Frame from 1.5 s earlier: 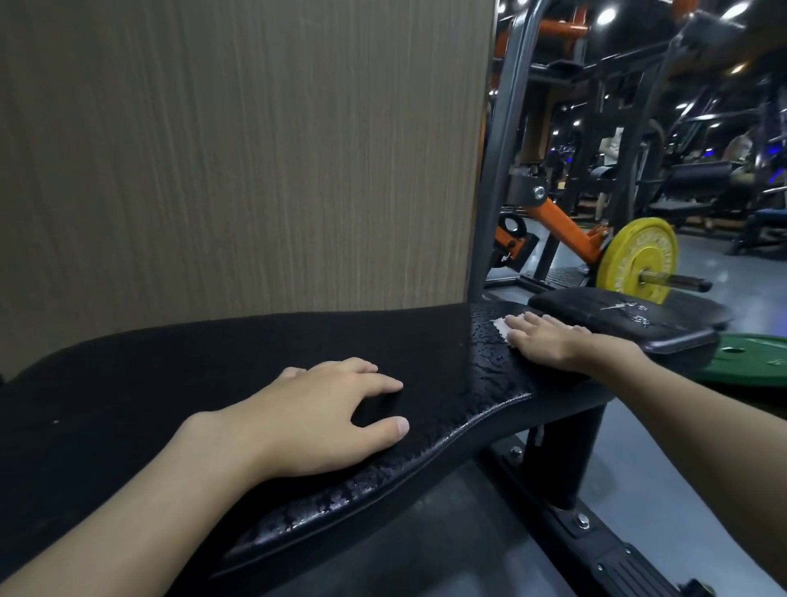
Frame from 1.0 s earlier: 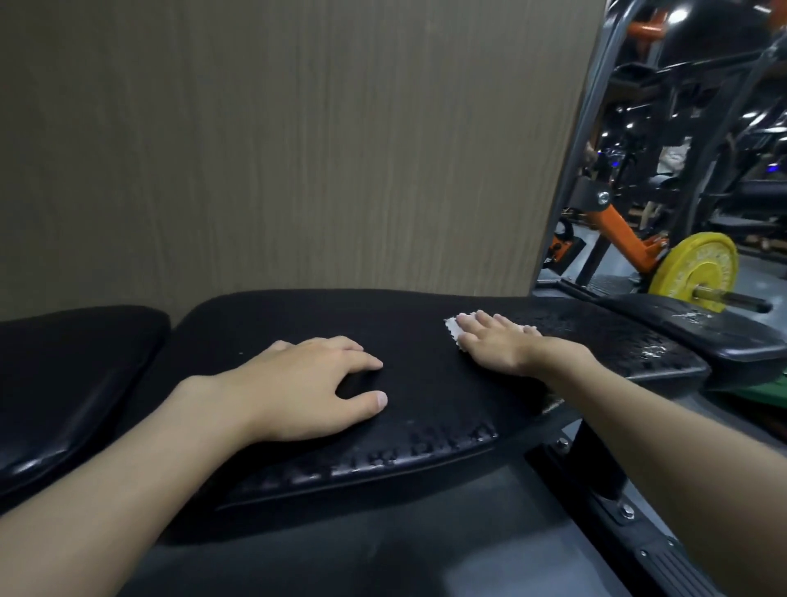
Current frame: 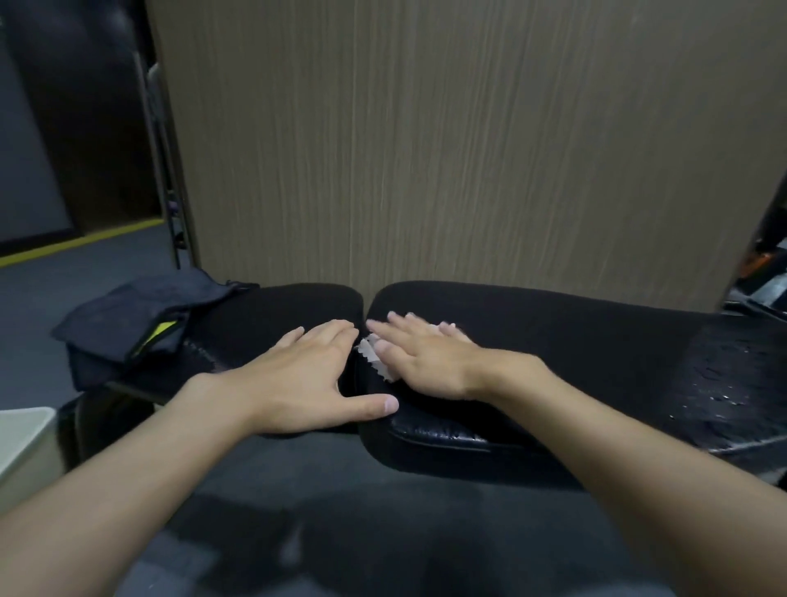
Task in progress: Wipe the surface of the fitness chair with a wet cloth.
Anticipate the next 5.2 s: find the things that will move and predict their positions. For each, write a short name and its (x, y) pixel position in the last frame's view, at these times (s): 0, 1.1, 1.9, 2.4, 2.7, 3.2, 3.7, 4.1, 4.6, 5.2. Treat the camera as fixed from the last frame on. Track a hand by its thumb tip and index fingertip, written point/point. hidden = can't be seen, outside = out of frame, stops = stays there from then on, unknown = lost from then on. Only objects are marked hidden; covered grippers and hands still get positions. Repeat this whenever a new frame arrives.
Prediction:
small white cloth with zigzag edges: (379, 357) outside (715, 393) (465, 400) (406, 392) (510, 423) (623, 441) (642, 434) outside outside
left hand: (395, 401)/(359, 331) outside (644, 394)/(637, 390) (449, 353)/(442, 383) (402, 324)/(416, 339) (492, 352)/(478, 381) (625, 375)/(582, 397) (664, 370)/(614, 399) (740, 395)/(667, 404) outside/(781, 409)
right hand: (382, 346)/(368, 321) outside/(777, 352) (742, 403)/(701, 374) (472, 418)/(462, 376) (354, 447)/(366, 424) (470, 458)/(462, 404) (606, 468)/(606, 412) (611, 463)/(610, 407) outside outside

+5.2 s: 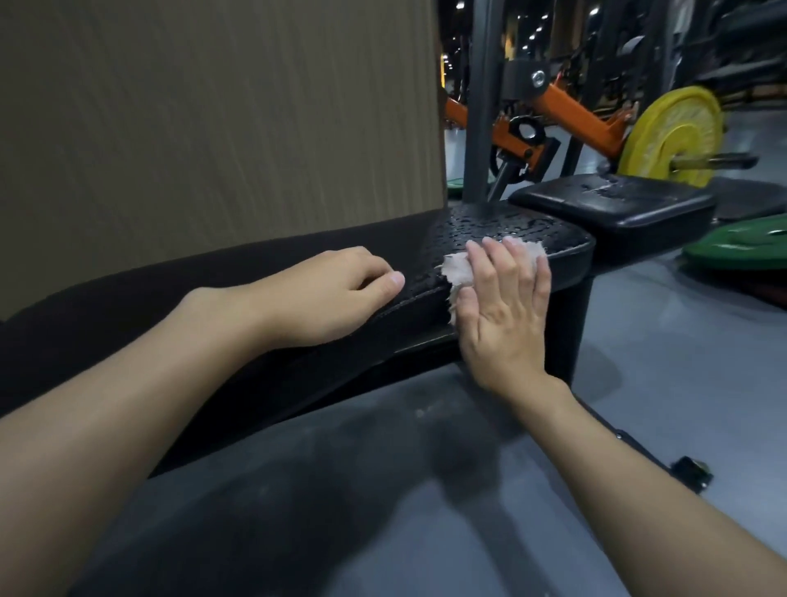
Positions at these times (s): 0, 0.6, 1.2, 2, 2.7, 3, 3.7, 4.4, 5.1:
small white cloth with zigzag edges: (482, 266) (563, 233) (528, 218) (472, 208) (385, 228) (372, 233) (293, 246) (121, 282) (26, 305)
left hand: (401, 272)/(386, 293) (460, 277)/(467, 226) (459, 271)/(468, 225) (417, 246)/(418, 212) (353, 242)/(320, 224) (242, 267)/(218, 245) (140, 290)/(122, 269) (1, 330)/outside outside
right hand: (470, 286)/(474, 247) (548, 240)/(584, 221) (524, 221)/(553, 221) (467, 204)/(490, 211) (374, 221)/(383, 236) (371, 215)/(389, 237) (289, 235)/(313, 254) (111, 273)/(140, 286) outside/(16, 344)

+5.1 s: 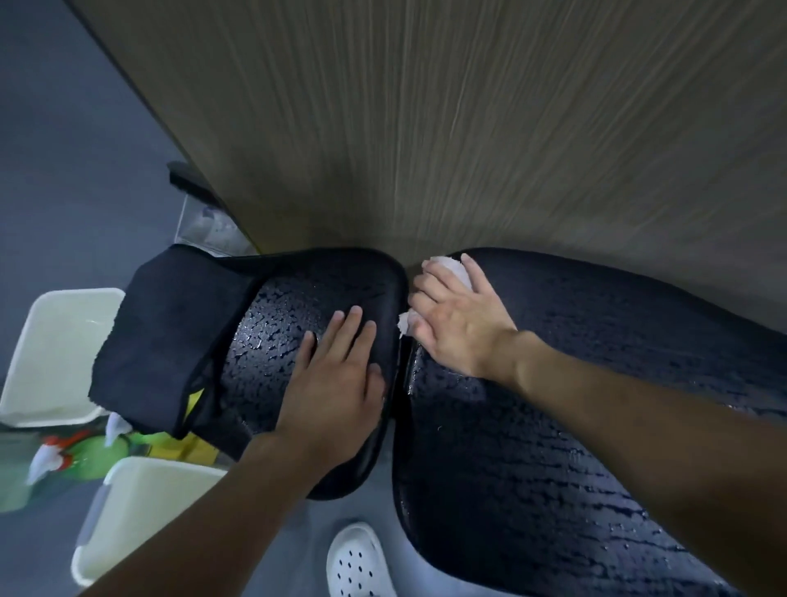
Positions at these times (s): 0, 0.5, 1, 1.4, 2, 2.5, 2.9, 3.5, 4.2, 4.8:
small white cloth with zigzag edges: (439, 283) (429, 359) (517, 486) (665, 457) outside outside outside outside outside outside
left hand: (375, 361)/(371, 312) (381, 391)/(373, 357) (476, 475)/(456, 432) (622, 449)/(593, 411) outside outside outside outside outside outside
right hand: (412, 313)/(414, 303) (406, 422)/(399, 385) (514, 556)/(483, 480) (681, 501)/(649, 446) outside outside outside outside outside outside

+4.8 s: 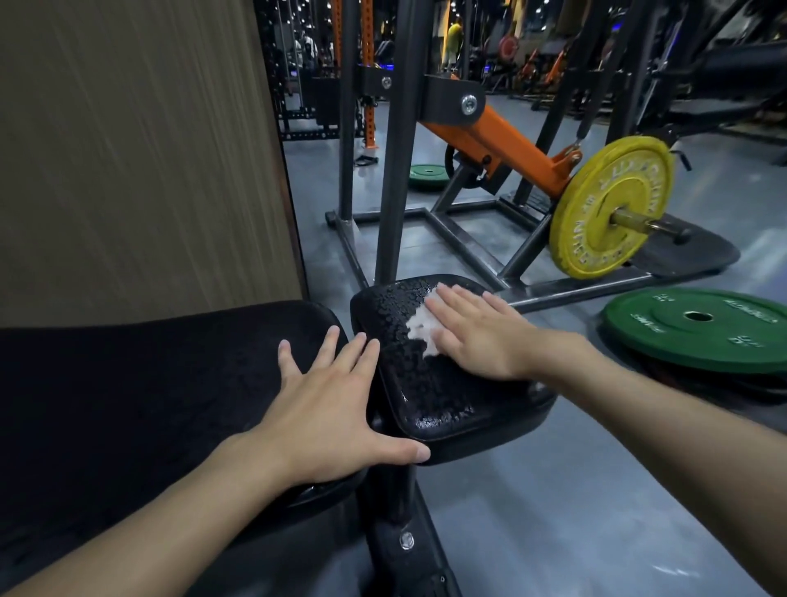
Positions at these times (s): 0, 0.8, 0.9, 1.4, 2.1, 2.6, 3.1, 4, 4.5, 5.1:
small white cloth with zigzag edges: (428, 325) (473, 353) (458, 324) (361, 300) (382, 318) (471, 309) (434, 344) (481, 391) (521, 366) (488, 318)
left hand: (429, 451)/(376, 331) (430, 452)/(373, 334) (430, 452)/(373, 334) (427, 448)/(373, 332) (428, 450)/(367, 329) (431, 451)/(376, 336) (431, 453)/(371, 328) (362, 380)/(382, 340) (405, 390)/(383, 342) (425, 405)/(372, 314)
right hand: (436, 324)/(427, 292) (484, 360)/(475, 316) (465, 328)/(461, 293) (366, 300)/(365, 274) (386, 324)/(386, 288) (478, 312)/(482, 283) (445, 346)/(437, 307) (456, 408)/(479, 367) (523, 377)/(545, 343) (487, 320)/(508, 311)

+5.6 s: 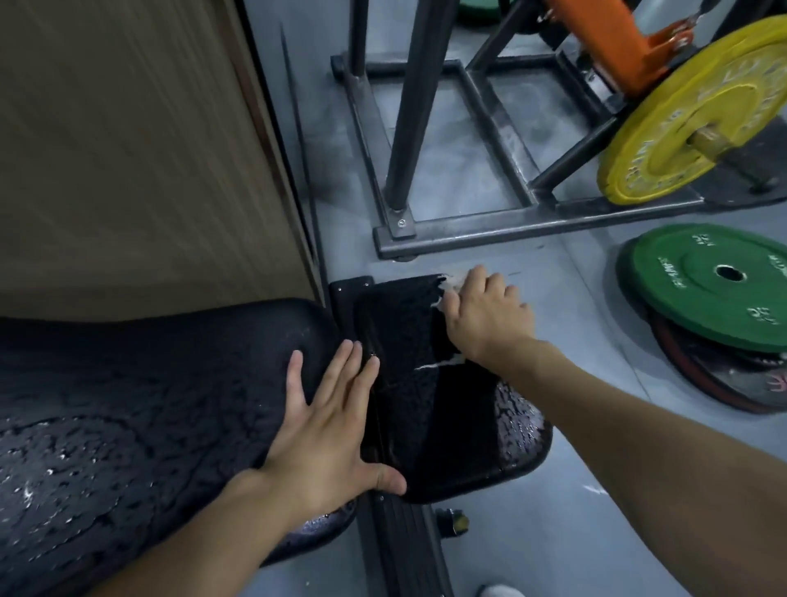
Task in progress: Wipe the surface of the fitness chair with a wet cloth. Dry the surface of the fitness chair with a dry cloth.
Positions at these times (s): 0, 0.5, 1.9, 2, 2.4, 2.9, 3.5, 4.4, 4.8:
small white cloth with zigzag edges: (450, 289) (334, 318) (441, 440) (417, 416) outside hidden hidden outside outside
left hand: (412, 473)/(364, 345) (412, 473)/(311, 355) (368, 422)/(386, 402) (350, 427)/(364, 405) outside unknown
right hand: (449, 292)/(479, 277) (339, 319)/(351, 314) (472, 453)/(434, 424) (422, 432)/(414, 399) outside unknown

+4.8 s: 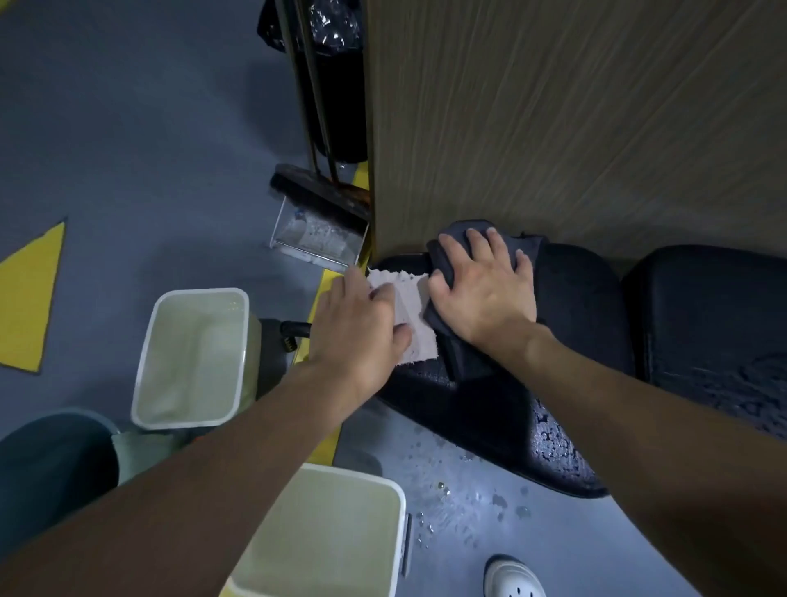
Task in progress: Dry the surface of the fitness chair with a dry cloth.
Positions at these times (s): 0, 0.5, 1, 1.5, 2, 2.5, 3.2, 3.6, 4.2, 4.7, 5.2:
small white cloth with zigzag edges: (403, 315) (408, 306) (405, 296) (401, 312) (399, 313) (396, 311) (394, 308) (405, 314) (412, 327) (427, 329) (432, 341)
dark grey cloth: (482, 295) (502, 372) (515, 285) (539, 380) (571, 317) (577, 342) (507, 299) (588, 322) (541, 434) (514, 433) (775, 357)
left hand: (403, 319)/(382, 304) (414, 338)/(425, 293) (439, 341)/(443, 299) (478, 411)/(470, 302) (475, 414)/(469, 301) (478, 409)/(471, 296) (474, 409)/(452, 300) (476, 414)/(454, 304) (482, 337)/(464, 337) (504, 339)/(475, 341) (610, 369)/(595, 337)
right hand: (437, 270)/(445, 235) (453, 412)/(457, 356) (471, 276)/(478, 243) (496, 416)/(498, 357) (544, 315)/(554, 271) (557, 362)/(562, 307) (464, 255)/(446, 236) (578, 302)/(594, 260) (473, 479)/(502, 415) (519, 500)/(490, 439) (772, 451)/outside

